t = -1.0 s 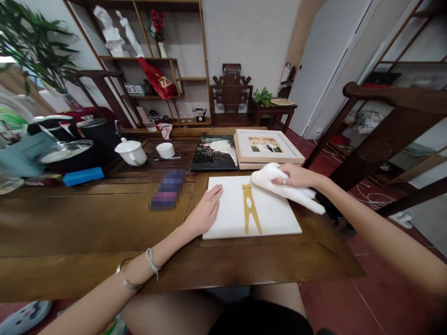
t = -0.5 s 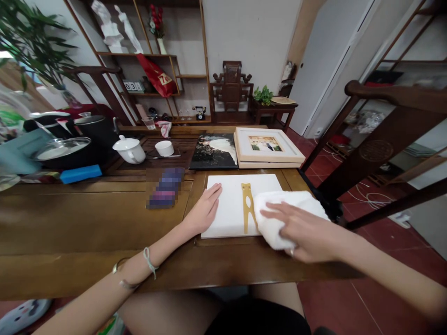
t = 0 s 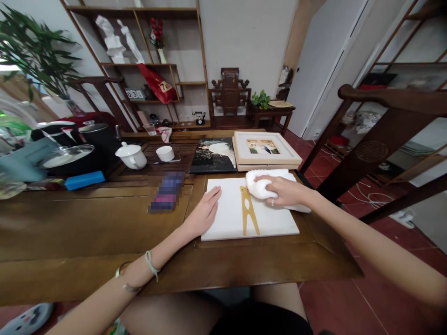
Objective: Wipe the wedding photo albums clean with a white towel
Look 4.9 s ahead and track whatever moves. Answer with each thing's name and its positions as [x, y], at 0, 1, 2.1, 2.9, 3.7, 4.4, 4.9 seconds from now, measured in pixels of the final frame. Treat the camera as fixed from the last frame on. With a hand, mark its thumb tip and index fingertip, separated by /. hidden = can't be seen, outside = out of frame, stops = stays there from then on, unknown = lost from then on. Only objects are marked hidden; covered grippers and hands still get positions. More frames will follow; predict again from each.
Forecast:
white towel: [274, 187] [270, 184] [267, 234] [255, 197] [249, 211] [246, 186] [231, 184]
right hand: [269, 200]/[270, 200] [256, 194]/[261, 194] [256, 273]/[258, 259] [236, 220]/[237, 214] [233, 237]/[232, 229] [232, 183]/[236, 184] [216, 179]/[223, 181]

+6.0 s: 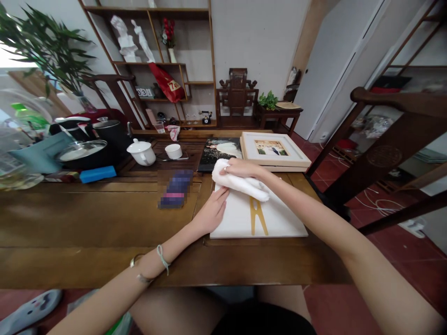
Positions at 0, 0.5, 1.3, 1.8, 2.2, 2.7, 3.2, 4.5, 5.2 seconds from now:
white towel: [239, 181] [289, 192] [297, 225] [281, 187] [293, 213] [284, 196] [276, 222] [275, 187] [257, 213]
right hand: [223, 172]/[228, 173] [271, 184]/[278, 187] [302, 255]/[296, 256] [274, 198]/[275, 198] [291, 231]/[295, 234] [270, 190]/[277, 194] [267, 252]/[264, 246] [262, 173]/[263, 173] [238, 233]/[240, 225]

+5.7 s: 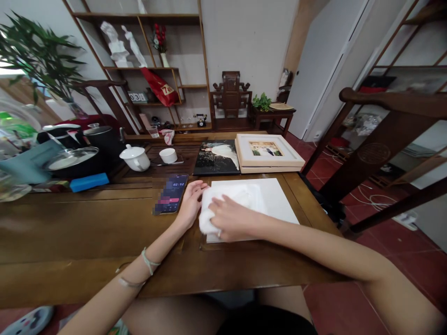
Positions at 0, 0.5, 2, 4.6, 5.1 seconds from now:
white towel: [230, 207] [256, 216] [292, 203] [287, 210] [287, 210]
left hand: [204, 188]/[201, 183] [210, 195]/[211, 190] [219, 203]/[211, 191] unknown
right hand: [215, 232]/[216, 224] [247, 239]/[245, 232] [295, 216]/[280, 210] [222, 180]/[213, 163] [220, 175]/[209, 163]

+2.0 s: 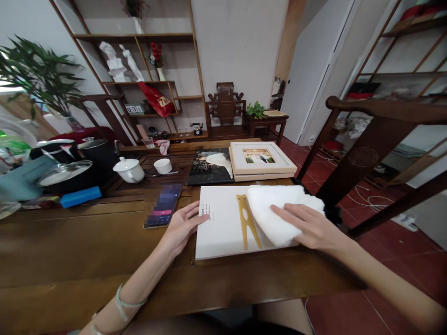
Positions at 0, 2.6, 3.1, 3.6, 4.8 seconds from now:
white towel: [282, 212] [277, 220] stops
white wedding photo plaque with gold stand: [246, 220] hidden hidden hidden [208, 163]
black wedding photo plaque: [211, 167] [211, 167] [209, 165] [206, 158] [314, 138]
right hand: [287, 225]/[272, 219] [216, 190]/[207, 173] [214, 184]/[203, 173] [206, 166]/[197, 161] [333, 161]/[343, 145]

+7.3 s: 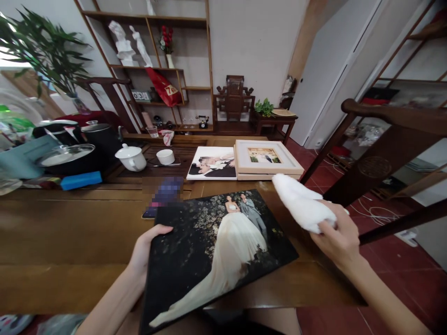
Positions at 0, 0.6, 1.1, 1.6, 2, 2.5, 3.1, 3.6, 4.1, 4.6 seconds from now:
white towel: [303, 203] [279, 206] [280, 200] [280, 201] [282, 202] [286, 196] [277, 196] [275, 195] [276, 192] [269, 194]
black wedding photo plaque: hidden [237, 230] [242, 216] stops
right hand: [314, 220]/[314, 228] [284, 222]/[274, 223] [280, 213]/[271, 211] [281, 214]/[270, 210] [281, 215]/[270, 210] [294, 208]/[285, 209] [278, 212]/[272, 210] [279, 210]/[273, 209] [281, 203]/[276, 207] [275, 204]/[272, 210]

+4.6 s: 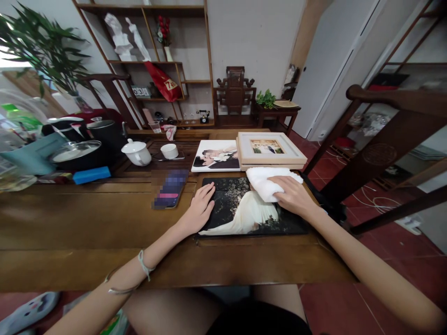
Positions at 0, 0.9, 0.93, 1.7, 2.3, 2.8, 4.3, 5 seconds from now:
white towel: [273, 182] [281, 219] [281, 221] [269, 222] [267, 224] [278, 196] [242, 233] [222, 177]
right hand: [279, 192]/[276, 198] [285, 241]/[275, 241] [285, 244]/[275, 244] [271, 247]/[260, 244] [263, 247]/[250, 240] [271, 212]/[262, 205] [220, 254]/[215, 250] [210, 172]/[209, 170]

